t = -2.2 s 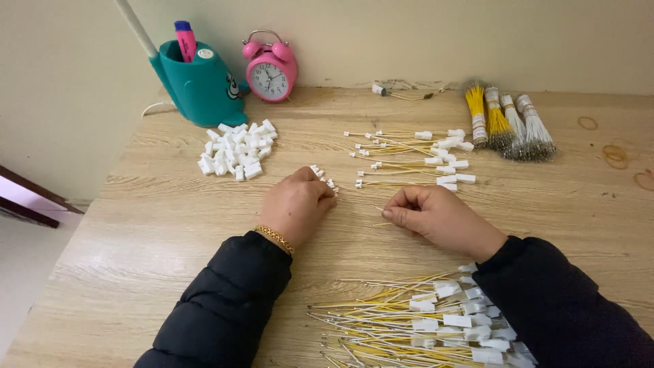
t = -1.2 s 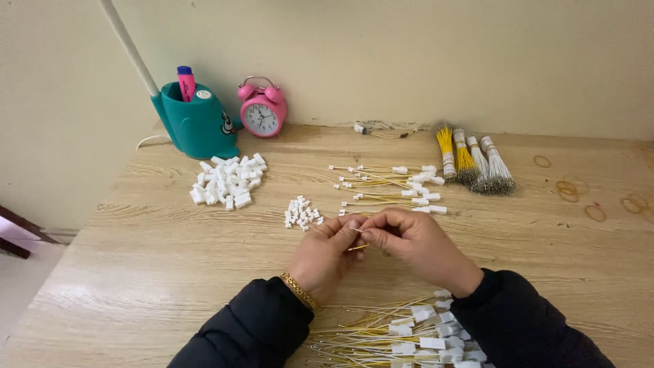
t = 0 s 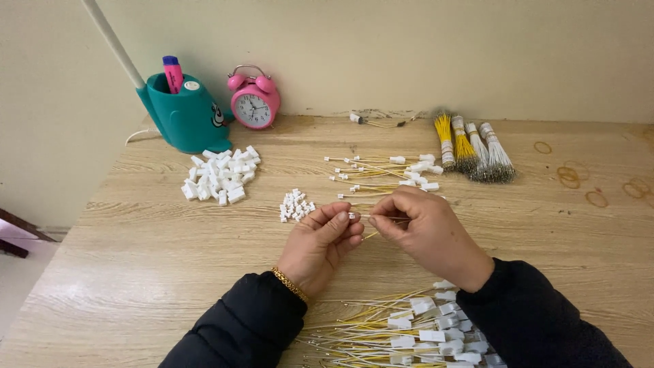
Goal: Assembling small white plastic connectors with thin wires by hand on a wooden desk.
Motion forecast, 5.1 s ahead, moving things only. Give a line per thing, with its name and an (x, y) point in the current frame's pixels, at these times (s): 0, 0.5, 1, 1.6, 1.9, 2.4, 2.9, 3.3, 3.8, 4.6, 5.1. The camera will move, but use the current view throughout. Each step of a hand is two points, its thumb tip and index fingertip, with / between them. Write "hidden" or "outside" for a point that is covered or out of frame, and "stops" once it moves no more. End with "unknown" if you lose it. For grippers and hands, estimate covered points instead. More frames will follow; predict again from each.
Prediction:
left hand: (346, 215)/(348, 207) (350, 219)/(347, 207) (352, 221)/(346, 208) (351, 223)/(344, 209) (354, 225)/(347, 210) (343, 217)/(339, 204) (345, 217)/(339, 205) (347, 219)/(340, 206) (347, 220)/(341, 207) (351, 221)/(344, 210) (341, 216)/(333, 207)
right hand: (376, 219)/(374, 217) (375, 221)/(373, 222) (375, 219)/(374, 223) (369, 222)/(370, 227) (371, 223)/(369, 224) (366, 230)/(366, 226) (368, 224)/(373, 222) (371, 220)/(375, 221) (373, 220)/(376, 222) (369, 221)/(371, 221) (436, 287)/(432, 280)

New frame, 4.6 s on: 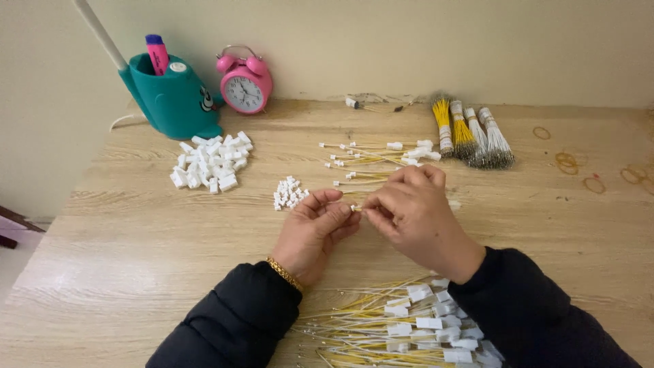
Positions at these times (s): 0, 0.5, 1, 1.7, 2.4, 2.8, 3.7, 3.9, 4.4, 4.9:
yellow and white wire pair with white plug: (392, 208) (384, 212) (385, 212) (366, 195) stops
yellow and white wire pair with white plug: hidden hidden (396, 280) (397, 216) (398, 213) (384, 212) (374, 218) (372, 217) (372, 220) (383, 221)
tiny white connector: (354, 208) (341, 206) (339, 204) hidden hidden hidden (334, 195) stops
tiny white connector: hidden hidden hidden hidden hidden hidden hidden hidden (314, 198) (346, 212)
left hand: (347, 209)/(340, 198) (336, 204)/(329, 195) (336, 209)/(338, 191) (335, 195)/(359, 208) (347, 210)/(349, 200) (350, 216)/(352, 203) (286, 176)/(288, 168) (306, 199)/(308, 192) (313, 209)/(311, 207) (345, 219)/(345, 209)
right hand: (366, 209)/(368, 209) (434, 275)/(430, 269) (439, 270)/(440, 265) (450, 220)/(455, 217) (451, 217)/(447, 220) (417, 235)/(415, 228) (371, 218)/(371, 226) (370, 221)/(370, 227) (368, 221)/(369, 227) (371, 220)/(367, 220)

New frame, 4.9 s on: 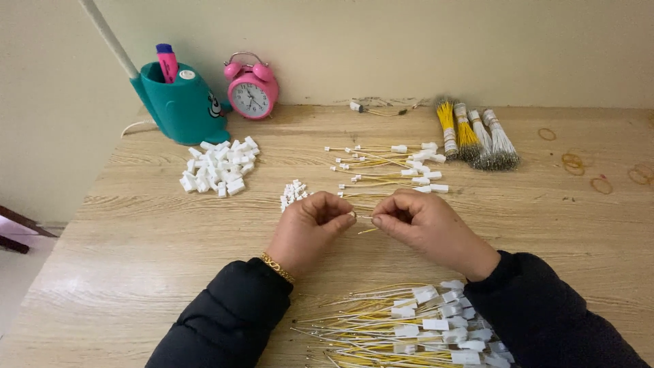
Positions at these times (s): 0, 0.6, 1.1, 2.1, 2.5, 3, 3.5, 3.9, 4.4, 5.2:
yellow and white wire pair with white plug: (388, 222) (396, 217) (399, 219) (396, 216) (390, 216) (398, 210) stops
right hand: (377, 221)/(373, 221) (378, 217)/(375, 219) (379, 217)/(377, 219) (374, 216)/(367, 212) (368, 257)/(366, 257) (374, 217)/(374, 217) (372, 217)/(375, 220) stops

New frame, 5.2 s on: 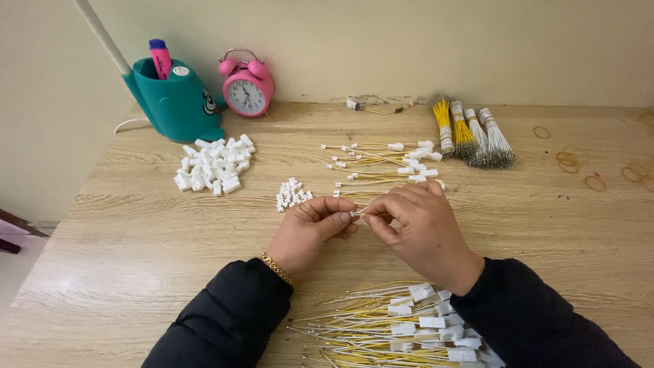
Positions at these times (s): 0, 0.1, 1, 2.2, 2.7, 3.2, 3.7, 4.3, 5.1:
yellow and white wire pair with white plug: (393, 206) (394, 206) (397, 207) (400, 210) (386, 212) (388, 218) (375, 220) stops
yellow and white wire pair with white plug: hidden hidden hidden hidden hidden (405, 290) (417, 224) (401, 219) (393, 223)
tiny white connector: (354, 214) (354, 214) (355, 216) (357, 221) (342, 204) (341, 215) hidden hidden hidden
left hand: (349, 216)/(353, 207) (351, 218)/(353, 207) (350, 216)/(352, 199) (353, 222)/(348, 205) (333, 213)/(336, 205) (334, 214)/(341, 207) (331, 197)/(351, 205) (345, 208)/(352, 210) (344, 214)/(347, 200)
right hand: (368, 212)/(370, 215) (368, 212)/(370, 217) (367, 217)/(367, 219) (364, 223)/(369, 224) (444, 271)/(443, 270) (439, 282)/(447, 276) (458, 233)/(458, 228) (442, 227)/(443, 218) (431, 237)/(425, 228)

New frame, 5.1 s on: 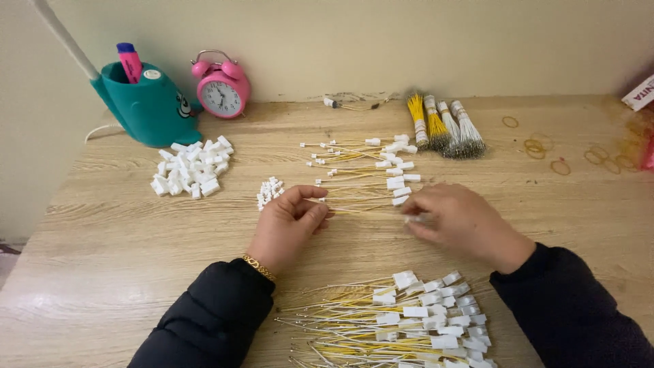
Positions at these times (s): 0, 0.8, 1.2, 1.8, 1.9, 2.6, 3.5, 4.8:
yellow and white wire pair with white plug: (372, 215) (358, 220) (358, 220) (359, 223) (362, 218) (377, 218) stops
tiny white connector: hidden hidden hidden (311, 199) (322, 201) (342, 212) stops
left hand: (324, 209)/(327, 194) (291, 186)/(296, 177) (289, 202)/(291, 193) (306, 199)/(308, 196) (317, 202)/(320, 198) (340, 219)/(344, 206) (336, 213)/(343, 209) (334, 210)/(341, 207)
right hand: (409, 226)/(403, 217) (353, 219)/(355, 226) (353, 220)/(357, 229) (353, 225)/(352, 224) (356, 221)/(353, 220) (354, 217)/(352, 220) stops

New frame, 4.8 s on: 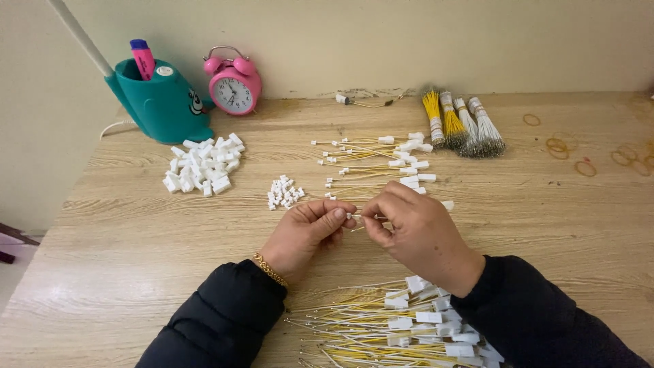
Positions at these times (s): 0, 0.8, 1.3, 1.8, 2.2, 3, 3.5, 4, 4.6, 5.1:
yellow and white wire pair with white plug: (389, 218) (384, 215) (380, 214) (389, 210) (388, 210) (391, 210) (390, 203) (391, 203) (375, 208) (381, 212)
tiny white connector: (349, 216) (346, 211) (342, 208) (347, 213) (348, 213) (350, 216) (350, 216) (352, 220) (332, 213) hidden
left hand: (345, 210)/(353, 208) (342, 209)/(348, 204) (338, 206)/(345, 202) (344, 211)/(350, 204) (343, 211)/(350, 205) (345, 214)/(351, 208) (346, 215)/(342, 197) (350, 220)/(340, 202) (328, 209)/(328, 202) (335, 215)/(342, 208)
right hand: (366, 215)/(369, 222) (359, 224)/(356, 222) (354, 234)/(353, 233) (363, 214)/(363, 215) (363, 214)/(363, 216) (365, 213)/(366, 218) (365, 212)/(363, 214) (359, 218)/(360, 219) (415, 281)/(415, 265) (418, 271)/(418, 266)

